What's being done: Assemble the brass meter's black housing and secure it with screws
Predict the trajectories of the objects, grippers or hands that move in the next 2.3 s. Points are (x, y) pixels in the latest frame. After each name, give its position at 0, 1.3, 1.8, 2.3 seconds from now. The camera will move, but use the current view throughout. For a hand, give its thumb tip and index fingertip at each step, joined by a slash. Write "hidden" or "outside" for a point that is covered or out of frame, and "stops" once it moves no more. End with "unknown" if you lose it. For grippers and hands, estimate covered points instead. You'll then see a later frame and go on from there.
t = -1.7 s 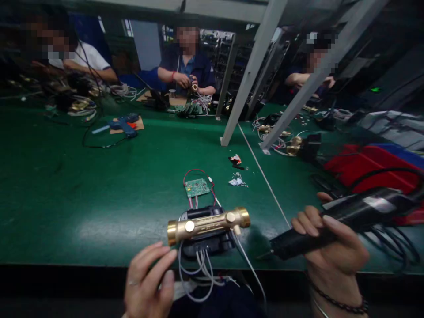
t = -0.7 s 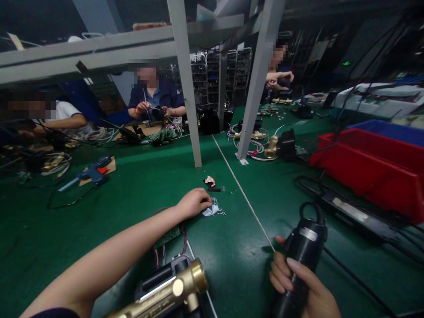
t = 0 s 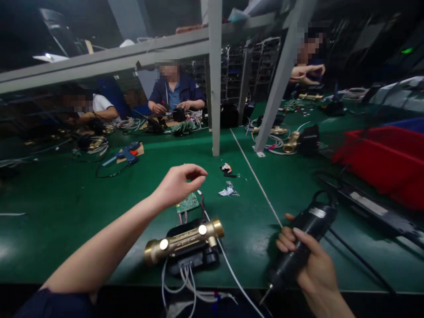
black electric screwdriver: (301, 245) (222, 274) (159, 259) (163, 257)
small screw: (206, 175) (184, 269) hidden hidden
left hand: (201, 180)/(203, 179) (178, 279)/(181, 270) stops
right hand: (292, 229)/(290, 218) (220, 271)/(245, 223) (153, 257)/(169, 225) (151, 258)/(152, 240)

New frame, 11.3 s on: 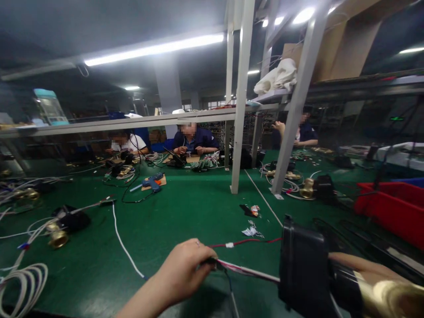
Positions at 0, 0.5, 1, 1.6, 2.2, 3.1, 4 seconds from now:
brass meter with black housing and wired circuit board: (331, 281) (287, 298) (225, 292) (233, 283) (233, 286) (236, 289) (231, 279)
left hand: (207, 263)/(217, 264) (204, 220)/(211, 221) (205, 229)/(215, 232) outside/(208, 262) outside/(218, 277) outside/(223, 282) outside/(224, 276)

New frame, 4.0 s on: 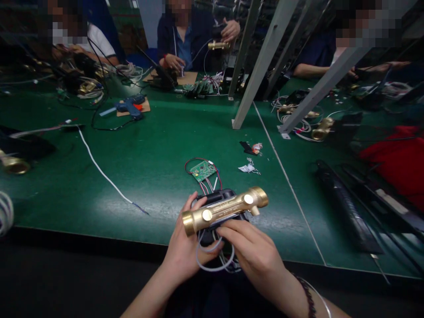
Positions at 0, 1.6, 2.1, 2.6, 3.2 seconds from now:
brass meter with black housing and wired circuit board: (223, 213) hidden hidden (213, 213) (225, 212)
small black plastic clamp strip: (246, 148) (246, 148) (251, 147) (263, 154) (224, 234)
right hand: (233, 238)/(218, 235) (268, 164)/(258, 163) (248, 152)/(250, 152) (262, 161)/(258, 155) (239, 248)/(225, 235)

